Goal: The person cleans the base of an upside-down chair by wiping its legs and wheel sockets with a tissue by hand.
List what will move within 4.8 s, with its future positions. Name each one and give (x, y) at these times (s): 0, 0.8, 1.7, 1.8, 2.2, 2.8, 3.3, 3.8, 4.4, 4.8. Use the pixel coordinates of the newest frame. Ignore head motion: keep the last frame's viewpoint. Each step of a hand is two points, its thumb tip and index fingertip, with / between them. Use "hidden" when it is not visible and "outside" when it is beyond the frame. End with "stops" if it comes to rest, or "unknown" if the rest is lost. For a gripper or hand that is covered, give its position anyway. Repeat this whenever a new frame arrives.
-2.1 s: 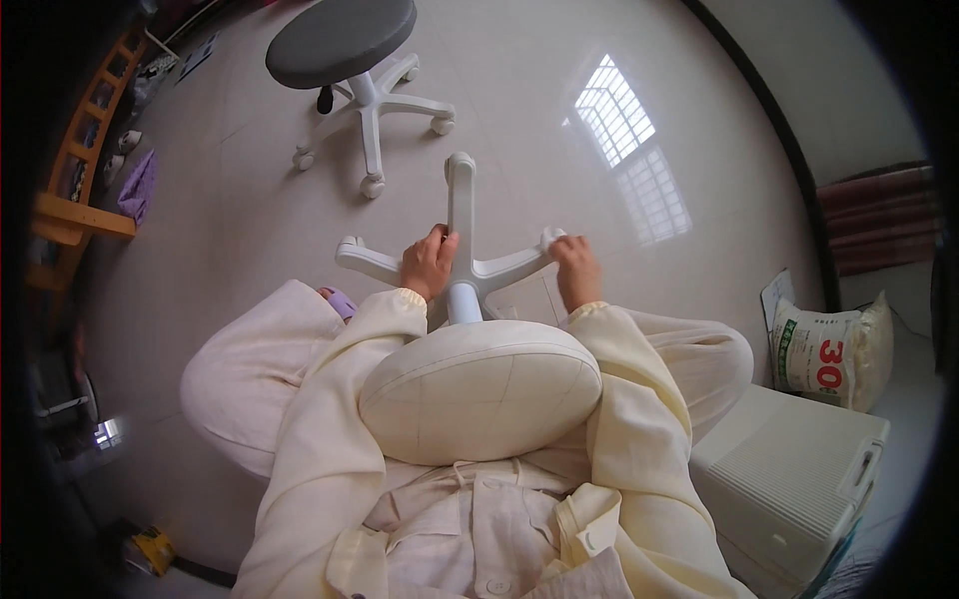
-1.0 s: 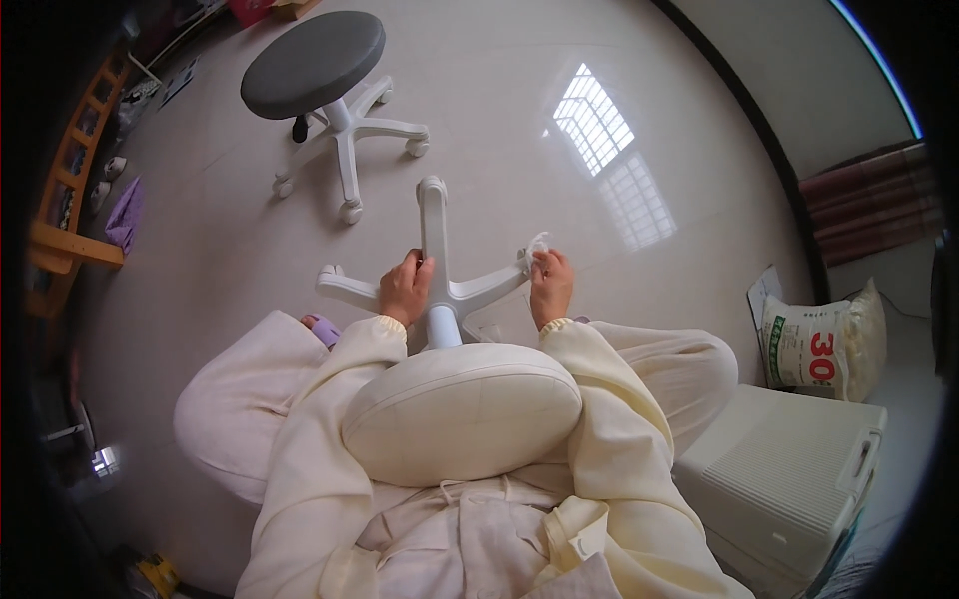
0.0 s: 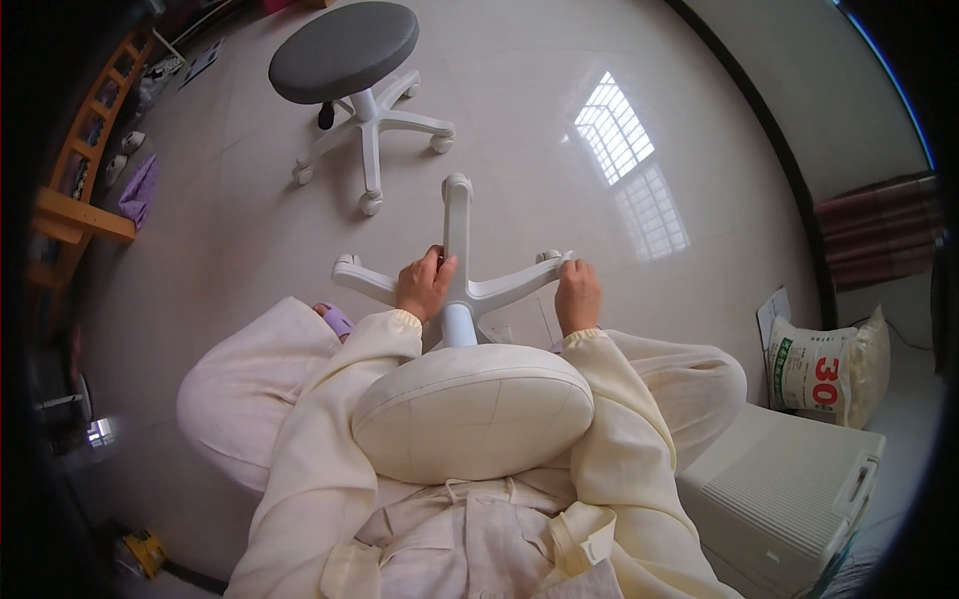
white tissue: (565, 261) (575, 265) (583, 264) (578, 261) (526, 299) (551, 267) (508, 283) (499, 288) (543, 262) (538, 265)
right hand: (567, 275)/(566, 271) (571, 272)/(573, 269) (584, 271)/(589, 265) (577, 272)/(581, 265) (534, 299)/(539, 295) (547, 286)/(551, 277) (512, 299)/(508, 292) (506, 305)/(502, 301) (541, 275)/(540, 274) (543, 273)/(541, 268)

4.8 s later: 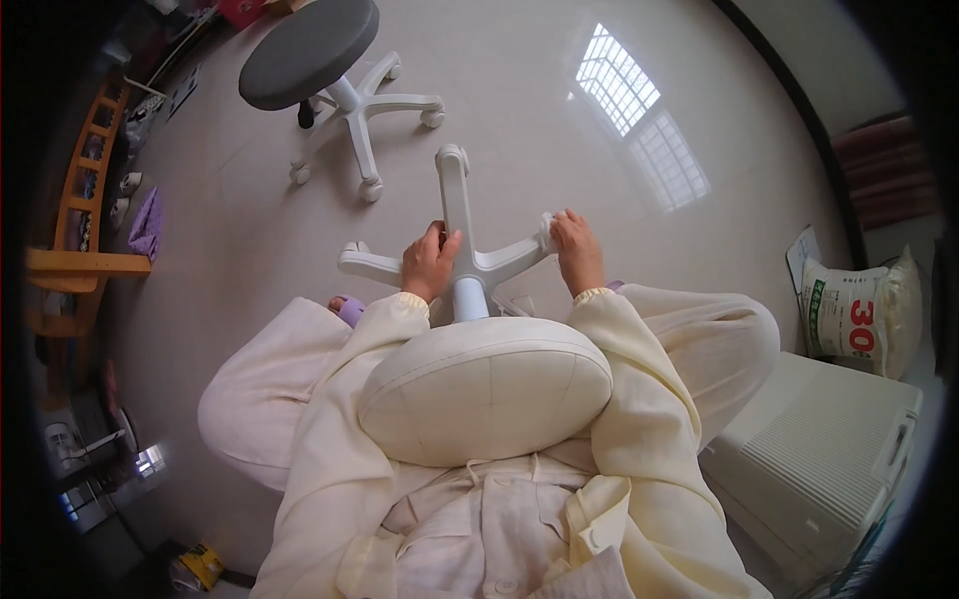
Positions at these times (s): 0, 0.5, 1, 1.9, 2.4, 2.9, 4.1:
white tissue: (547, 226) (561, 221) (600, 208) (543, 261) hidden hidden (525, 225)
right hand: (554, 234)/(551, 229) (534, 240)/(531, 233) (609, 208)/(599, 212) (550, 256)/(553, 255) (546, 239)/(543, 236) (541, 243)/(538, 240) (530, 234)/(529, 228)

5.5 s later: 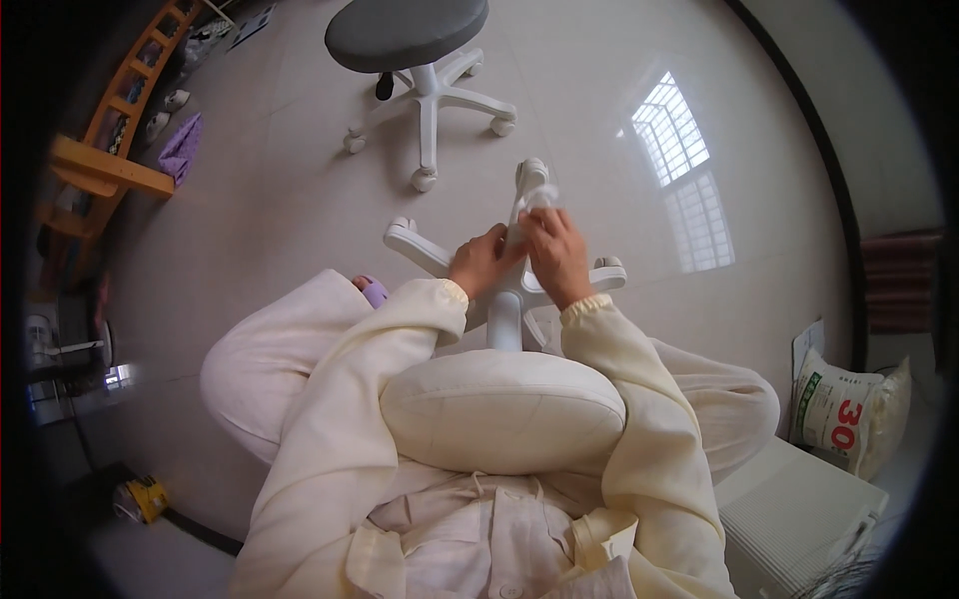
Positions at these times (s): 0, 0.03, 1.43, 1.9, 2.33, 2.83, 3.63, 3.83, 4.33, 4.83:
white tissue: (541, 199) (537, 207) (496, 235) (528, 171) (530, 228) (559, 258) (598, 244) (602, 242) (522, 274) (556, 266)
left hand: (526, 249)/(505, 246) (525, 250)/(504, 246) (521, 272)/(502, 242) (524, 274)/(502, 245) (513, 236)/(497, 241) (509, 229)/(493, 239) (504, 223)/(489, 229) stops
right hand: (533, 229)/(526, 211) (528, 241)/(522, 223) (508, 247)/(507, 236) (542, 182)/(541, 171) (534, 259)/(525, 237) (561, 283)/(558, 276) (596, 260)/(593, 255) (602, 257)/(600, 253) (520, 309)/(515, 299) (562, 282)/(564, 277)

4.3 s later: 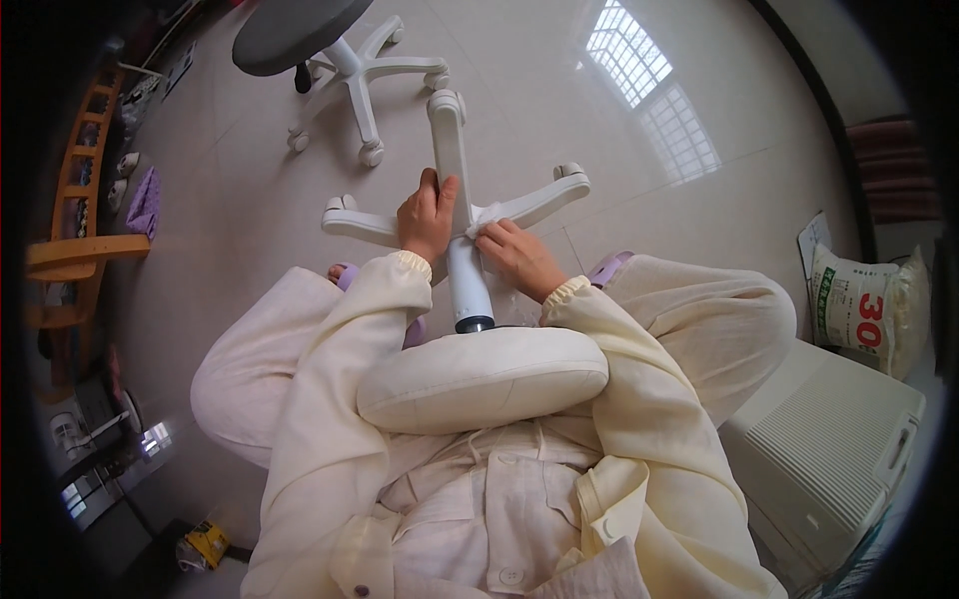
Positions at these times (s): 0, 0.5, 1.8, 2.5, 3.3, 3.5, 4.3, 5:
white tissue: (484, 219) (518, 202) (513, 237) (515, 238) (511, 224) (557, 190) (482, 216) (510, 203)
right hand: (491, 255)/(483, 245) (529, 216)/(529, 211) (520, 231)/(509, 235) (513, 237)/(515, 237) (527, 213)/(530, 213) (559, 196)/(557, 191) (496, 219)/(493, 213) (527, 215)/(525, 210)

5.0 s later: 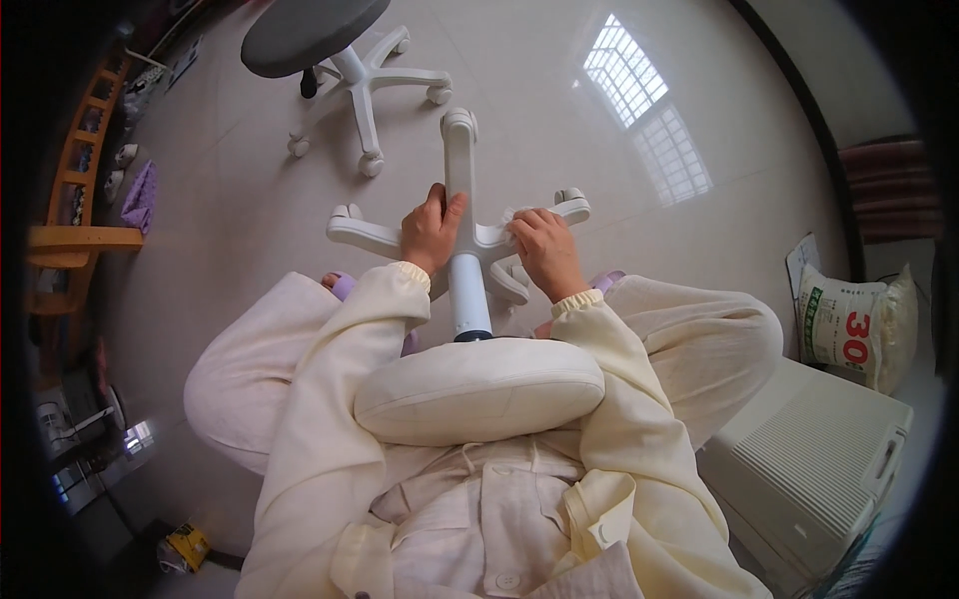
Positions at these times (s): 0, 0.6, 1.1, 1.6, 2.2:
white tissue: (509, 220) (589, 207) (559, 240) (491, 237) (484, 231)
right hand: (526, 232)/(524, 227) (590, 213)/(591, 204) (566, 233)/(563, 230) (510, 236)/(509, 227) (497, 246)/(491, 237)

